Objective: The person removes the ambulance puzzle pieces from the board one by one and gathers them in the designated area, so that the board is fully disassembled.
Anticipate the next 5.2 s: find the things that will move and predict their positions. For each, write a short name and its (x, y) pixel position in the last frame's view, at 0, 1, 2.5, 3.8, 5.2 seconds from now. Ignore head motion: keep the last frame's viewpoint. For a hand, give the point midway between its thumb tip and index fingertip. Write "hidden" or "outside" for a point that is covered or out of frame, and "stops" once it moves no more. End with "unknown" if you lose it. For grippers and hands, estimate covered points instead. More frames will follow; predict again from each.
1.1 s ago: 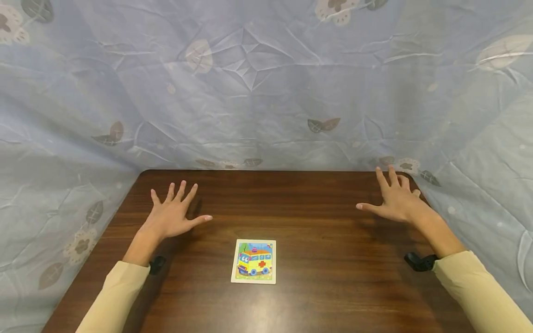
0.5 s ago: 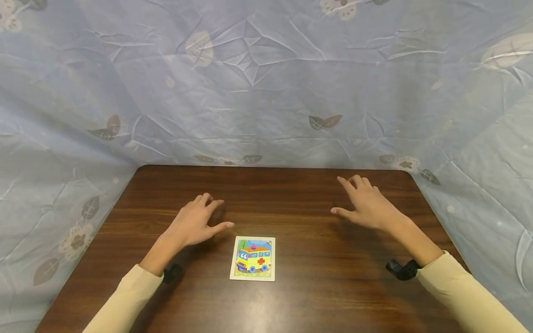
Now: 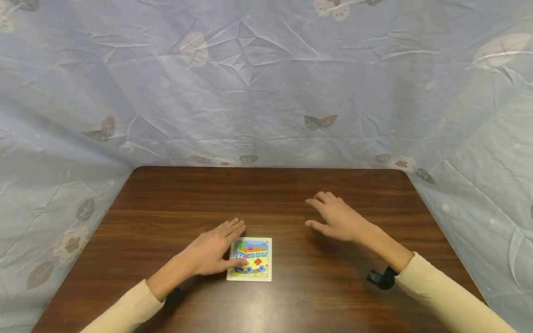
blue and orange corner puzzle piece: (262, 247) (262, 247) (263, 247) (261, 248) (359, 234)
left hand: (245, 243) (254, 264) stops
right hand: (305, 212) (270, 245) (266, 245) (264, 245) (360, 229)

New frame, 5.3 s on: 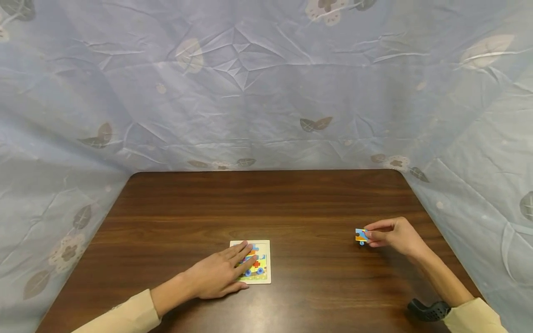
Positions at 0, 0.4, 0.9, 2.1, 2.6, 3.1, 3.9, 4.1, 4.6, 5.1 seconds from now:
blue and orange corner puzzle piece: (362, 236) (373, 238) stops
blue puzzle piece with red siren: hidden (251, 249) (251, 249) (251, 249) (251, 249) (251, 249) (248, 249) (248, 249) (262, 238) (306, 225)
left hand: (253, 270) (251, 270) (252, 270) (245, 252) (241, 242) (246, 245) stops
right hand: (363, 232) (374, 234) (375, 231) (339, 212) (280, 230) (255, 247) (254, 248) (254, 247) (265, 235) (310, 223)

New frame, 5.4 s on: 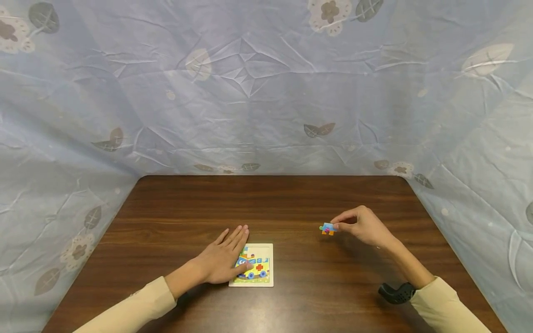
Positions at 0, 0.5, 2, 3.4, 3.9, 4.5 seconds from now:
blue puzzle piece with red siren: (328, 228) (349, 231) (357, 238) stops
right hand: (331, 226) (352, 228) (358, 233) (269, 232) (252, 248) (246, 254)

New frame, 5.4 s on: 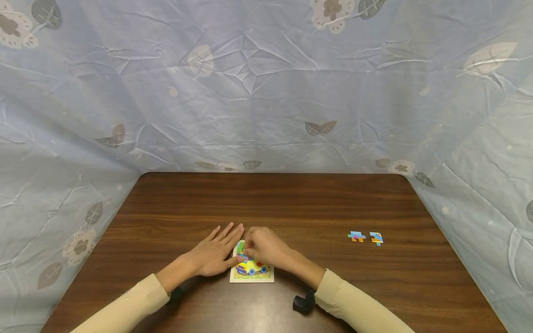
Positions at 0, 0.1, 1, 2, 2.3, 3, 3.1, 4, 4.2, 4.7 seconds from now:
green corner puzzle piece: (242, 247) (241, 247) (276, 230) (328, 230) (336, 232) stops
right hand: (245, 252) (244, 249) (279, 226) (330, 224) (336, 226) (337, 229) (336, 230) (334, 230) (334, 230) (319, 219)

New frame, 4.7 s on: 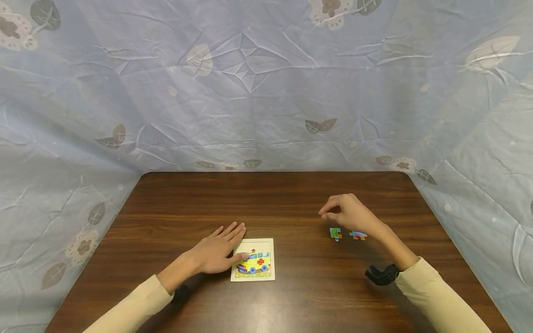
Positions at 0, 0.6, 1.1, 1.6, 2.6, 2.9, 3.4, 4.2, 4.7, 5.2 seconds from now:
yellow puzzle piece with red cross: (264, 259) (264, 259) (264, 259) (263, 259) (263, 258) (266, 259) (300, 239) (369, 235) (383, 250) (385, 252)
left hand: (247, 241) (258, 251) (262, 253) unknown
right hand: (320, 217) (281, 243) (262, 258) (263, 259) (264, 256) (267, 256) (298, 234) (370, 231) (383, 245) (388, 248)

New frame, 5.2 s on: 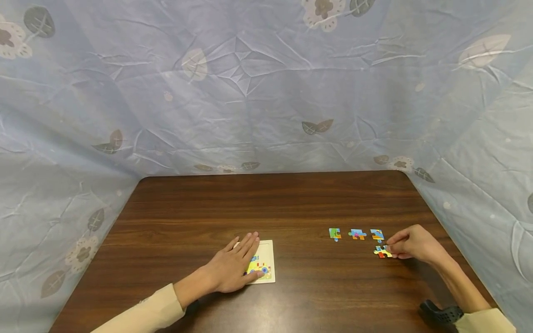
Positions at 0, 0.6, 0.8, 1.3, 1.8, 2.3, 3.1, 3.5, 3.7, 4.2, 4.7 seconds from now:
right hand: (387, 247) (388, 248) (388, 246) (360, 221) (297, 229) (266, 239) (254, 258) stops

